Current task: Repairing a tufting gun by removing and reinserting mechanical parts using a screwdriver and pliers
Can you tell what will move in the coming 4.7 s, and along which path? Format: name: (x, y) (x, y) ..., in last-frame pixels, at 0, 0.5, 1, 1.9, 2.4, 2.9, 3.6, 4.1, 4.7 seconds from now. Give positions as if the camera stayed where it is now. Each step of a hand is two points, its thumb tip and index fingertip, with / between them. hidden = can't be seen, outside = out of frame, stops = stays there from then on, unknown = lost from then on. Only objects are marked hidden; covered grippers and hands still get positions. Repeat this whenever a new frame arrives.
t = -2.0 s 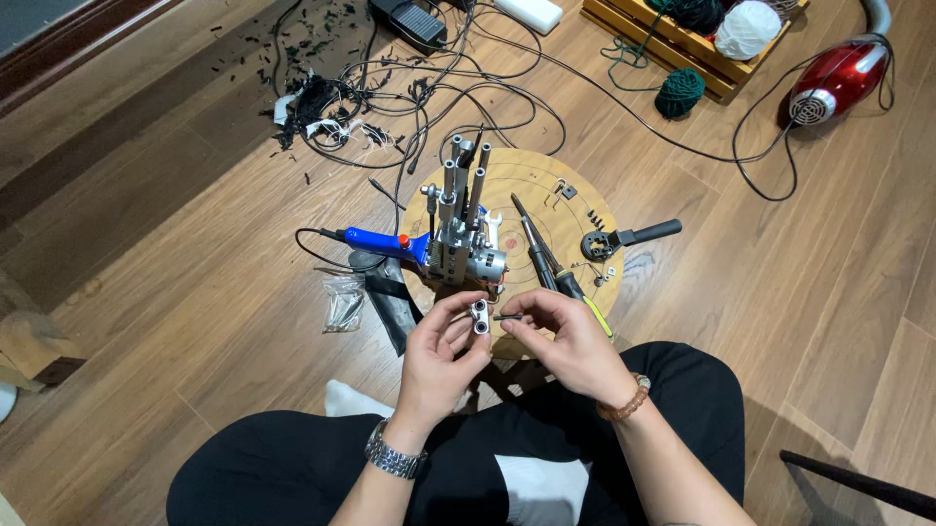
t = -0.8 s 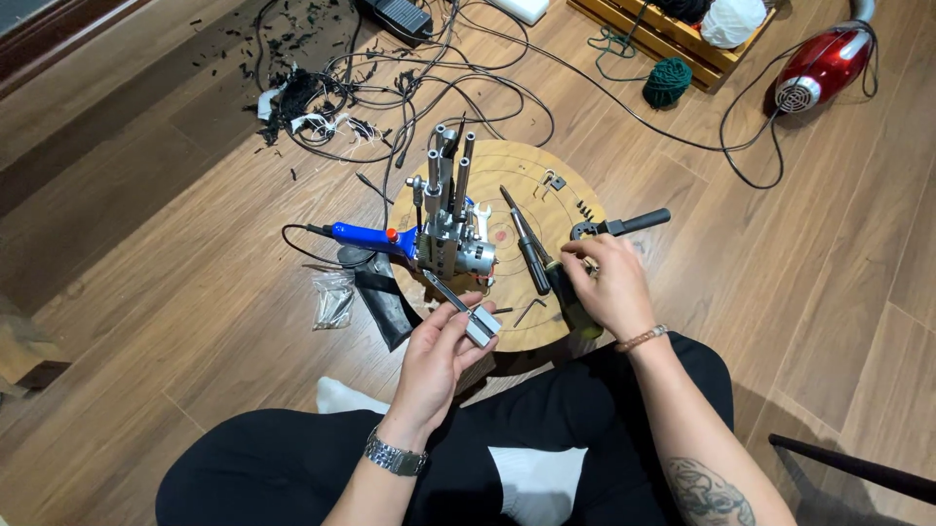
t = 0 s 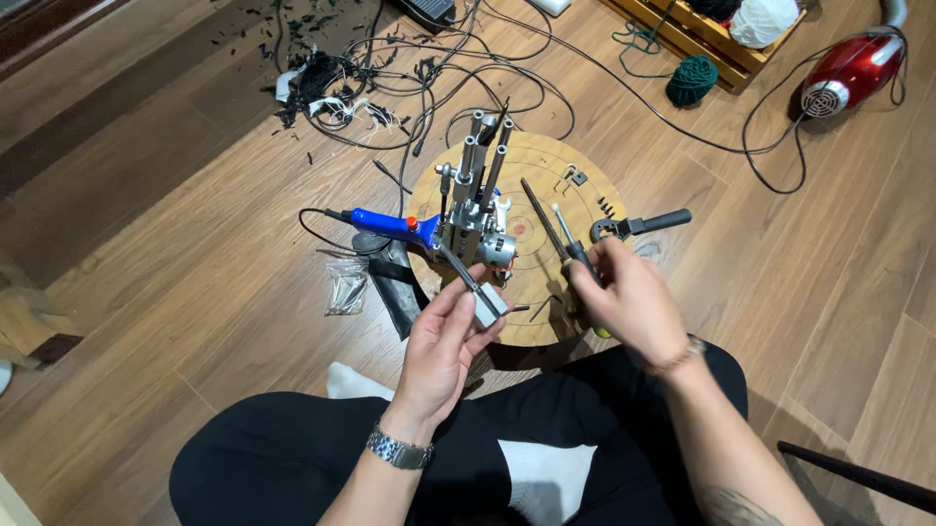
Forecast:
metal slider block with rod: (481, 295) (457, 312) (463, 317) (486, 320) (495, 318) (486, 313) (480, 315) stops
short black-handled screwdriver: (576, 253) (546, 337) (553, 313) (535, 257) (540, 268) stops
long screwdriver with yellow-black handle: (559, 251) (559, 251) (559, 251) (559, 251) (586, 270) (656, 398) (635, 412) stops
left hand: (470, 299)/(479, 270) (432, 298)/(474, 287) (446, 305)/(484, 283) (506, 328)/(494, 295) (505, 330)/(511, 292) (502, 325)/(501, 287) (493, 326)/(493, 281) stops
right hand: (569, 271)/(587, 272) (545, 341)/(544, 341) (571, 320)/(560, 319) (531, 267)/(547, 253) (582, 279)/(591, 272) (679, 388)/(646, 370) (663, 394)/(630, 378) (662, 394)/(629, 381) (659, 392)/(625, 385)

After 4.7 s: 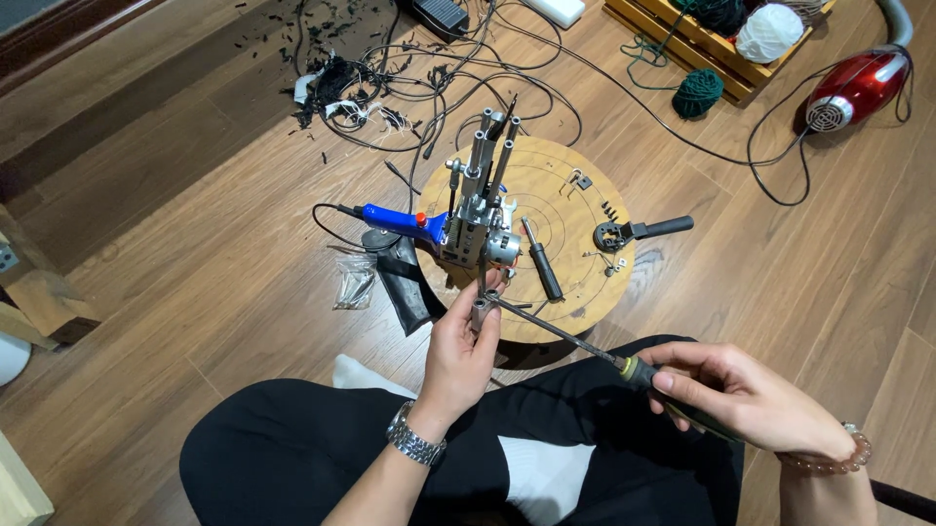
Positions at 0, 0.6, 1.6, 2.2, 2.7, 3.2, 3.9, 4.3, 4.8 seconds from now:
metal slider block with rod: (483, 301) (481, 300) (475, 299) (479, 305) (510, 320) (525, 316) stops
long screwdriver with yellow-black handle: (623, 365) (620, 362) (604, 361) (617, 340) (648, 339) (646, 336) (662, 335) stops
left hand: (497, 311)/(495, 270) (495, 312)/(493, 270) (480, 313)/(479, 271) (485, 316)/(483, 282) (519, 337)/(516, 298) (531, 337)/(527, 290) stops
right hand: (655, 381)/(623, 376) (658, 378)/(623, 373) (632, 387)/(598, 362) (609, 369)/(606, 333) (633, 354)/(626, 341) (624, 349)/(615, 344) (612, 346)/(612, 338) (604, 345)/(596, 331) (595, 347)/(586, 330)

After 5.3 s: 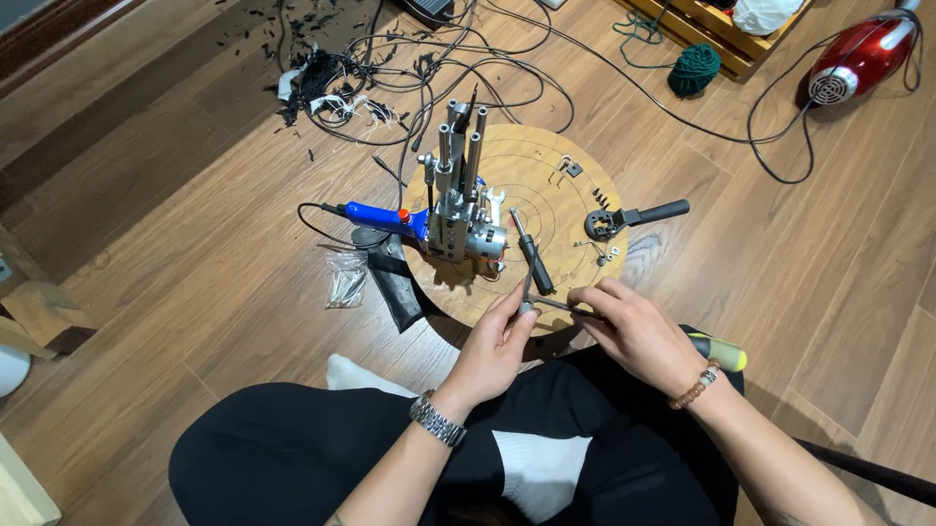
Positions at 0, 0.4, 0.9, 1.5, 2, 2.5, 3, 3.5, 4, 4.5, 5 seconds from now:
metal slider block with rod: (526, 298) (549, 278) (537, 269) (509, 286) (563, 250) (565, 244) (567, 234) (572, 236) (583, 237) (586, 238) (593, 234)
long screwdriver with yellow-black handle: (632, 326) (667, 295) (674, 301) (580, 210) (650, 247) (651, 237) (630, 220) (637, 222) (650, 223) (652, 223) (657, 218)
left hand: (530, 312)/(527, 272) (551, 292)/(547, 263) (540, 282)/(535, 254) (512, 304)/(510, 266) (560, 274)/(556, 235) (574, 250)/(564, 223) (560, 225)/(557, 218) (543, 222)/(542, 223) (539, 210)/(543, 212) (537, 211)/(533, 201) (570, 222)/(559, 212)
right hand: (578, 321)/(568, 303) (601, 294)/(588, 279) (605, 275)/(597, 262) (559, 225)/(559, 225) (587, 218)/(589, 224) (584, 204)/(588, 216) (571, 184)/(576, 198) (577, 188)/(572, 197) (593, 192)/(586, 200) (593, 192)/(586, 199) (593, 185)/(587, 191)

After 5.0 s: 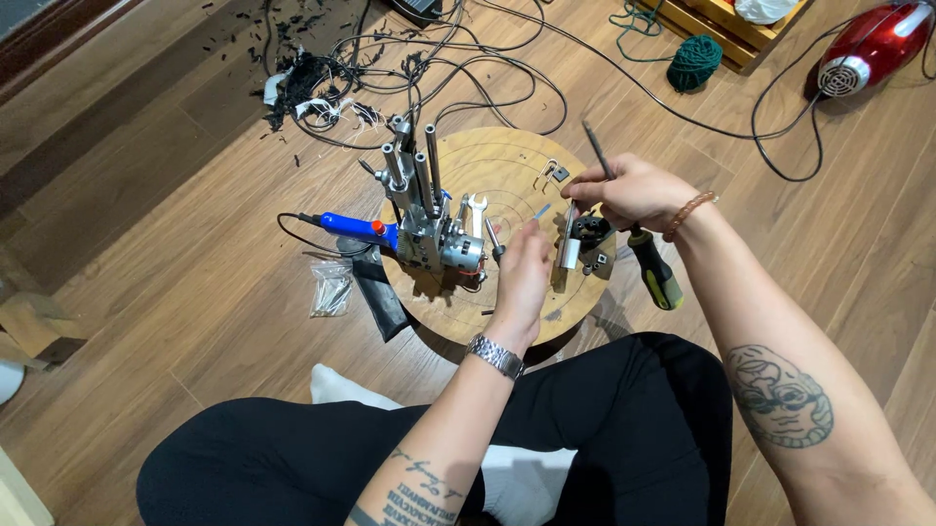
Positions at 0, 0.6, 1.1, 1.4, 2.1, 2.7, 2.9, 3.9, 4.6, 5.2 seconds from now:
metal slider block with rod: (570, 245) (545, 287) (475, 338) (492, 337) (500, 335) (495, 337) (496, 336) (470, 351) (464, 342) (459, 328)
short black-handled screwdriver: (497, 251) (497, 251) (497, 251) (497, 251) (497, 251) (497, 251) (497, 251) (477, 289) (512, 271) (524, 354)
long screwdriver with yellow-black handle: (635, 229) (641, 252) (592, 287) (654, 276) (650, 267) (616, 257) (615, 259) (607, 268) stops
left hand: (542, 236)/(535, 222) (541, 295)/(543, 271) (503, 347)/(491, 338) (510, 343)/(502, 329) (502, 338)/(502, 321) (496, 339)/(499, 322) (497, 339)/(499, 321) (464, 363)/(476, 337) (456, 348)/(466, 316) (447, 338)/(453, 300)
right hand: (570, 194)/(564, 201) (597, 164)/(584, 190) (619, 175)/(589, 220) (712, 204)/(690, 212) (669, 245)/(662, 241) (615, 242)/(613, 229) (611, 246)/(613, 230) (497, 320)/(494, 310) (524, 263)/(530, 263) (539, 323)/(536, 316)

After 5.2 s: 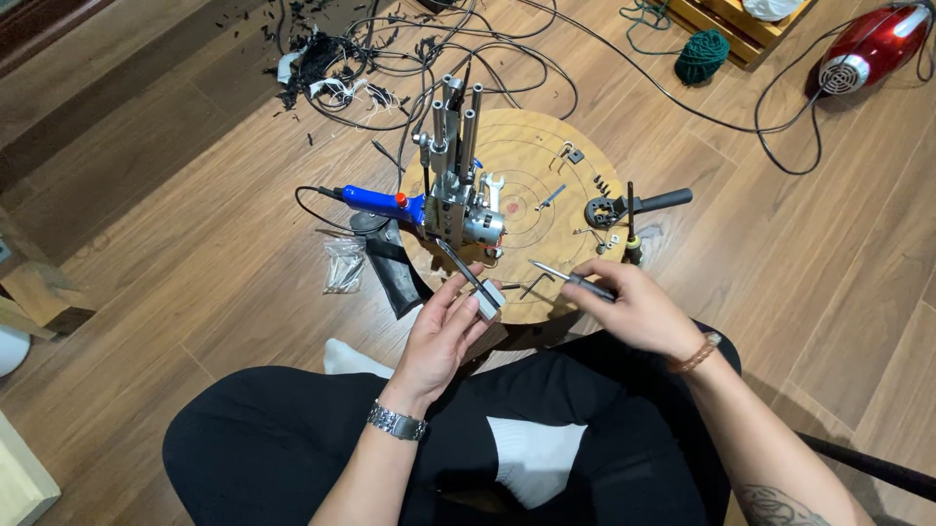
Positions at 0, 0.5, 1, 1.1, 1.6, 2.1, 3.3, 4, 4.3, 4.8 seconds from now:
metal slider block with rod: (484, 294) (481, 299) (482, 309) (480, 311) (473, 317) (468, 318) (463, 318) (468, 303) (466, 299) (466, 295)
short black-handled screwdriver: (582, 285) (549, 322) (538, 329) (535, 332) (522, 335) (499, 327) (516, 328) (503, 339) stops
left hand: (473, 302)/(478, 268) (465, 302)/(483, 264) (467, 307)/(484, 273) (468, 303)/(495, 271) (462, 299)/(499, 282) (463, 307)/(485, 280) (463, 308)/(489, 282) (459, 305)/(494, 305) (457, 305)/(495, 300) (458, 304)/(494, 297)
right hand: (564, 289)/(559, 283) (539, 335)/(523, 305) (534, 347)/(527, 312) (534, 351)/(529, 323) (524, 350)/(531, 344) (509, 339)/(515, 346) (507, 340)/(488, 335) (498, 344)/(504, 361) (499, 343)/(499, 350) (502, 345)/(507, 344)

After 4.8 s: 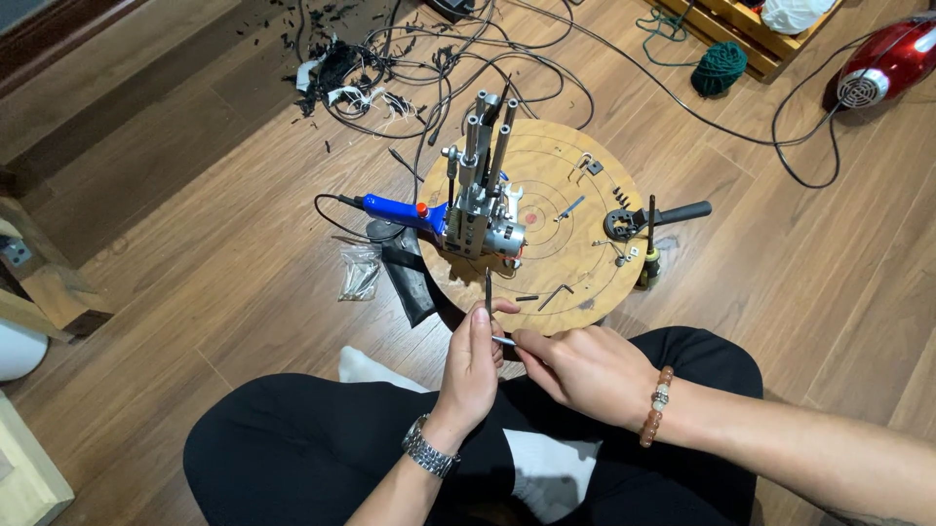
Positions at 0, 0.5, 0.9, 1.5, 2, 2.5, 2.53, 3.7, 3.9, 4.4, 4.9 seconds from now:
metal slider block with rod: (488, 304) (473, 322) (471, 329) (471, 332) (470, 333) (473, 338) (472, 338) (459, 321) (462, 305) (470, 258) (471, 300)
short black-handled screwdriver: (519, 345) (549, 334) (531, 347) (522, 349) (529, 350) (531, 352) (532, 353) (527, 339) (544, 332) (529, 331) (514, 326)
left hand: (481, 313)/(517, 307) (458, 290)/(498, 293) (458, 294)/(497, 288) (459, 298)/(496, 290) (458, 299)/(498, 291) (462, 302)/(507, 298) (462, 303)/(508, 299) (441, 288)/(506, 287) (474, 269)/(522, 276) (462, 266)/(516, 267) (449, 278)/(526, 283)
right hand: (525, 356)/(529, 355) (529, 342)/(533, 339) (521, 357)/(541, 377) (509, 354)/(482, 379) (507, 362)/(480, 379) (507, 363)/(485, 369) (509, 361)/(491, 365) (519, 332)/(520, 350) (531, 319)/(520, 327) (513, 311)/(507, 338) (506, 320)/(514, 354)

